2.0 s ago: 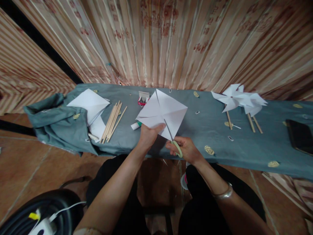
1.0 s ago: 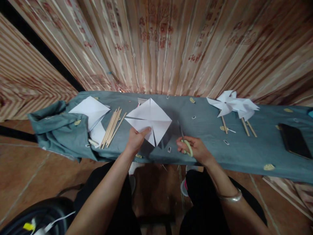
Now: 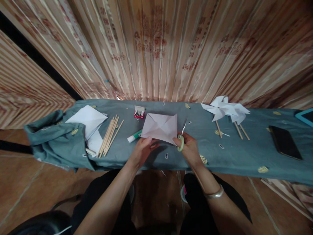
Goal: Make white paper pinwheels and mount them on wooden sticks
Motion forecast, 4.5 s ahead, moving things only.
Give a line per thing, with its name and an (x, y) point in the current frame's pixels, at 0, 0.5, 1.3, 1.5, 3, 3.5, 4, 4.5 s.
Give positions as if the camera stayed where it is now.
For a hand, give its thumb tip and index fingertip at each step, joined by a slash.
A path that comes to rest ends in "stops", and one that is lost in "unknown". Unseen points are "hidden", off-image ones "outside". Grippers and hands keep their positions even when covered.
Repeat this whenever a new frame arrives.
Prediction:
white square pinwheel paper with diagonal cuts: (160, 128) (146, 128) (141, 125) (142, 125) (141, 126) (144, 128) (146, 129) (147, 129)
scissors with light green handles: (182, 136) (169, 140) (163, 157) (163, 157) (162, 156) stops
left hand: (153, 137)/(156, 134) (149, 133)/(144, 127) (143, 132)/(138, 126) (144, 132)/(140, 127) (143, 133)/(139, 128) (146, 135)/(142, 130) (147, 136)/(144, 134) (148, 138)/(144, 134)
right hand: (172, 139)/(174, 136) (159, 141)/(160, 141) (156, 161)/(157, 165) (156, 161)/(157, 165) (155, 163)/(157, 164) (155, 162)/(156, 161) stops

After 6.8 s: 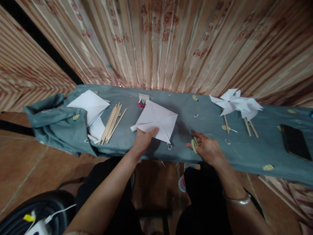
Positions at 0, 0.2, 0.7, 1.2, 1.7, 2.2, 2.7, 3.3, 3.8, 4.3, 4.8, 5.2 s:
white square pinwheel paper with diagonal cuts: (158, 121) (166, 126) (170, 130) stops
scissors with light green handles: (194, 142) (200, 137) (201, 132) (201, 132) (199, 132) (198, 130) stops
green and white glue stick: hidden (143, 124) (143, 124) (143, 124) (142, 124) (141, 122) (161, 129) (187, 125) (186, 121) (178, 121) (174, 121) (171, 122)
white glue stick cap: (133, 129) (133, 129) (133, 129) (133, 129) (134, 128) (133, 127) (149, 134) (149, 130) (142, 129) stops
left hand: (159, 128)/(155, 120) (168, 133)/(163, 123) (162, 130)/(155, 117) (152, 138)/(156, 132) (138, 131)/(136, 121) (138, 128)/(137, 124) (157, 136)/(155, 132) (154, 133)/(155, 127) (164, 142)/(168, 131) (175, 153)/(174, 138) stops
right hand: (188, 143)/(192, 136) (197, 140)/(203, 135) (199, 135)/(207, 132) (199, 134)/(205, 133) (200, 134)/(204, 133) (198, 131)/(204, 132) (191, 131)/(192, 131) (186, 121)/(183, 125) (178, 123)/(181, 124) (173, 125)/(175, 124) (169, 125)/(173, 125) (168, 126)/(171, 126)

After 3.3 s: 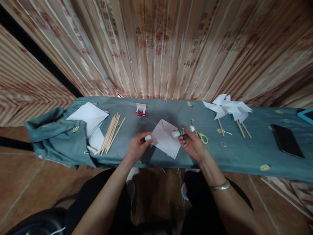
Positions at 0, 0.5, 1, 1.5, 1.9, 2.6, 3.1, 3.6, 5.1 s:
green and white glue stick: (183, 131) (182, 127) (175, 128) (171, 128) (168, 129) (167, 131) (169, 132) (170, 133) (172, 130)
white glue stick cap: (148, 138) (141, 137) stops
left hand: (153, 140)/(153, 134) (163, 149)/(166, 138) (174, 159)/(172, 144) stops
right hand: (182, 127)/(179, 131) (175, 130)/(178, 131) (170, 131)/(173, 131) (167, 132)/(170, 131) (166, 132)/(169, 133) (164, 135)/(167, 134) (166, 137)/(168, 135) (167, 137)/(169, 136) (169, 135)/(171, 134)

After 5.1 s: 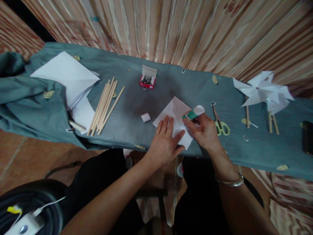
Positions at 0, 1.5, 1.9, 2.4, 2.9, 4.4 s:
green and white glue stick: (193, 114) (188, 114) (202, 110) (199, 107) (181, 112) (137, 108)
white glue stick cap: (146, 117) (146, 117) (146, 117) (146, 117) (145, 119) (126, 114)
left hand: (184, 149)/(184, 132) (184, 149)/(184, 133) (184, 149)/(184, 132) (181, 145)/(183, 133) (146, 121)/(146, 113) (135, 116)/(130, 103)
right hand: (184, 120)/(185, 118) (180, 119)/(182, 118) (194, 112)/(191, 113) (203, 101)/(194, 106) (183, 112)/(184, 110) (192, 132)/(185, 128)

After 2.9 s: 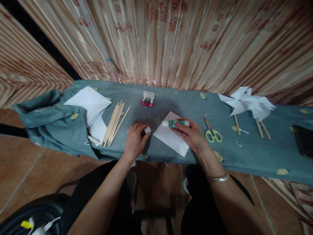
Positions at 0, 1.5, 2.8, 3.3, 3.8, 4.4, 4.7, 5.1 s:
green and white glue stick: (176, 123) (141, 123) stops
white glue stick cap: (147, 131) (132, 128) stops
left hand: (149, 132)/(148, 126) (139, 129)/(135, 119) (174, 147)/(177, 144) (173, 144)/(176, 141) stops
right hand: (176, 124)/(177, 121) (187, 140)/(182, 137) (183, 145)/(178, 143) (181, 140)/(180, 140) (182, 142)/(182, 139) (182, 141)/(181, 139) (183, 141)/(180, 137) (184, 143)/(176, 132)

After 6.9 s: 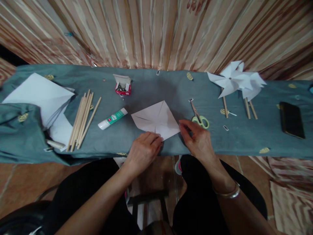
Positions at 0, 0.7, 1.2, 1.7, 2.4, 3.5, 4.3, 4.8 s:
white square pinwheel paper with diagonal cuts: (157, 122) (163, 129) (163, 129) (162, 128) (163, 128) (162, 128) (164, 127) (160, 128)
left hand: (161, 144)/(163, 140) (158, 153)/(164, 145) (161, 153)/(168, 146) (161, 154)/(167, 146) (161, 153)/(168, 146) (161, 153)/(166, 147) (153, 148)/(162, 142) (143, 135)/(150, 131)
right hand: (182, 128)/(178, 122) (173, 137)/(170, 139) (169, 135)/(168, 137) (167, 135)/(168, 138) (167, 135)/(167, 135) (168, 143)/(160, 133) (179, 123)/(176, 112) (179, 127)/(178, 120)

